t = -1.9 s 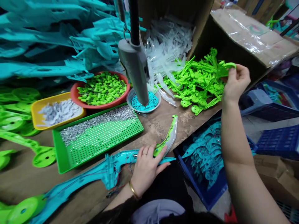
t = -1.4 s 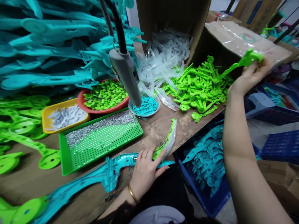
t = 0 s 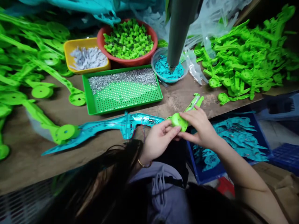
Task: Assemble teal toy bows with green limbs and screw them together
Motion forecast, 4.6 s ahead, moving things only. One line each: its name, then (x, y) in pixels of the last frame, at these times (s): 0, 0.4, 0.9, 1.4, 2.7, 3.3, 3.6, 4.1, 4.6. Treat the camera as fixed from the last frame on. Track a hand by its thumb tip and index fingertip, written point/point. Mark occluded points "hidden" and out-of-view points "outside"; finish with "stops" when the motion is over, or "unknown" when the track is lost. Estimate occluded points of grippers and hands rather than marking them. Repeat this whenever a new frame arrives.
teal bow body with wires and green limbs: (126, 123) (126, 123) (126, 123) (127, 123) (124, 116) (120, 117) (121, 120) (120, 122) (116, 121)
green limb cover with round hub: (186, 113) (182, 115) (184, 111) (187, 112) (198, 103) (198, 108) (198, 108) (197, 112) (194, 108)
left hand: (180, 128)/(179, 124) (170, 136)/(164, 124) (178, 143)/(175, 125) (171, 135)/(177, 127) (193, 114)/(190, 120) (192, 120)/(186, 125) (182, 126)/(177, 124) (178, 127)/(175, 123) (175, 123)/(172, 120)
right hand: (179, 134)/(177, 115) (174, 134)/(171, 118) (172, 133)/(170, 115) (199, 100)/(199, 93) (195, 104)/(196, 104) (190, 114)/(188, 112) (189, 113)/(189, 111) (180, 123)/(182, 119) (176, 123)/(183, 116)

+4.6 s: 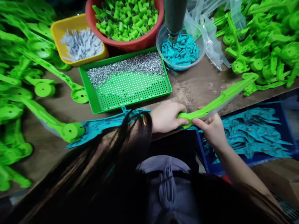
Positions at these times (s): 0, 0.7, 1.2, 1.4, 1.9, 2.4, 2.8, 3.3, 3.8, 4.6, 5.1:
teal bow body with wires and green limbs: (122, 121) (135, 125) (140, 126) (143, 125) (144, 125) (117, 143) (143, 131) (140, 128) (136, 131) (140, 125) (140, 125)
green limb cover with round hub: (215, 105) (207, 109) (199, 109) stops
left hand: (189, 122)/(185, 118) (193, 124)/(189, 118) (96, 148)/(100, 146) (97, 151)/(102, 149) (101, 151)/(96, 144) (150, 143)/(162, 135) (142, 134)/(149, 128) (140, 144)/(144, 134) (133, 142)/(132, 137) (143, 133)/(147, 130) (144, 132)/(148, 123)
right hand: (190, 123)/(197, 113) (226, 73)/(219, 83) (174, 141)/(179, 136) (150, 160)/(157, 150) (139, 152)/(146, 144) (143, 164)/(153, 160) (153, 153)/(163, 147) (154, 135)/(151, 134) (148, 117)/(144, 117) (146, 116)/(146, 116) (145, 117)/(145, 118)

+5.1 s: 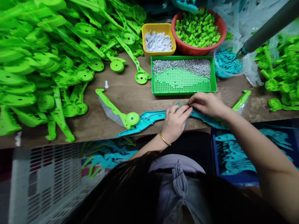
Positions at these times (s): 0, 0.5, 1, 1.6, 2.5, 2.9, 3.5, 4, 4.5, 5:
left hand: (188, 116)/(192, 109) (187, 116)/(189, 111) (187, 117)/(190, 113) (186, 117)/(188, 113) (187, 116)/(187, 114) (186, 117)/(191, 113) (186, 116)/(191, 111) stops
right hand: (192, 104)/(190, 105) (190, 108)/(185, 106) (189, 108)/(187, 107) (189, 109)/(187, 110) (186, 109)/(187, 106) (197, 109)/(197, 109) (195, 110)/(194, 111) (199, 114)/(199, 114) (204, 120)/(204, 115) (200, 120)/(199, 114)

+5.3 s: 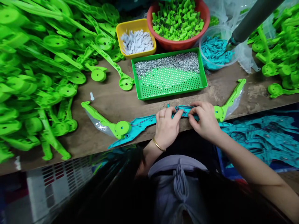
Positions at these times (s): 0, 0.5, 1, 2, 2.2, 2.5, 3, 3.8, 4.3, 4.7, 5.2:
left hand: (179, 118)/(183, 111) (179, 118)/(183, 111) (178, 118)/(183, 111) (179, 116)/(179, 113) (178, 117)/(178, 114) (179, 115)/(182, 111) (179, 116)/(184, 109) (186, 116)/(182, 108) (180, 112)/(184, 109) stops
right hand: (190, 115)/(191, 116) (188, 115)/(186, 112) (188, 109)/(188, 112) (184, 114)/(184, 114) (183, 111)/(184, 110) (187, 112)/(188, 112) (188, 109)/(188, 110) (194, 112)/(194, 111) (198, 121)/(194, 117) (200, 127)/(197, 119) (198, 122)/(196, 115)

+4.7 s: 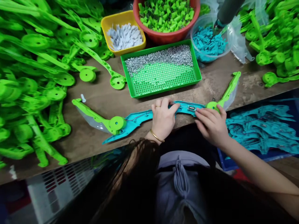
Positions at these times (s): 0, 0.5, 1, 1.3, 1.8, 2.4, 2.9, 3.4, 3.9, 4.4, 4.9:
left hand: (175, 108)/(179, 106) (176, 108)/(179, 105) (176, 107)/(176, 107) (166, 112)/(168, 110) (161, 116)/(163, 111) (159, 122)/(158, 114) (153, 120)/(152, 112) (158, 122)/(157, 112) (165, 122)/(164, 113) (178, 126)/(176, 112) (176, 124)/(176, 112)
right hand: (197, 121)/(193, 113) (194, 117)/(192, 109) (189, 118)/(185, 110) (186, 111)/(184, 108) (181, 114)/(179, 109) (174, 116)/(175, 111) (162, 117)/(161, 112) (163, 113)/(160, 109) (191, 112)/(189, 110) (181, 116)/(178, 109) (180, 115)/(176, 108)

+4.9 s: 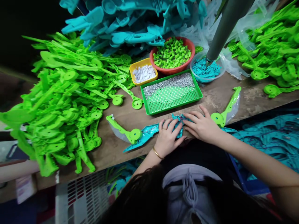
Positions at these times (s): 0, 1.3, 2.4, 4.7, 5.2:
teal bow shell cover: hidden (131, 23) hidden hidden (137, 150)
left hand: (184, 136)/(183, 125) (139, 45)/(134, 37) unknown
right hand: (187, 127)/(183, 121) (198, 118)/(194, 112) (188, 78)/(186, 75) (218, 108)/(208, 114) (189, 51)/(190, 52)

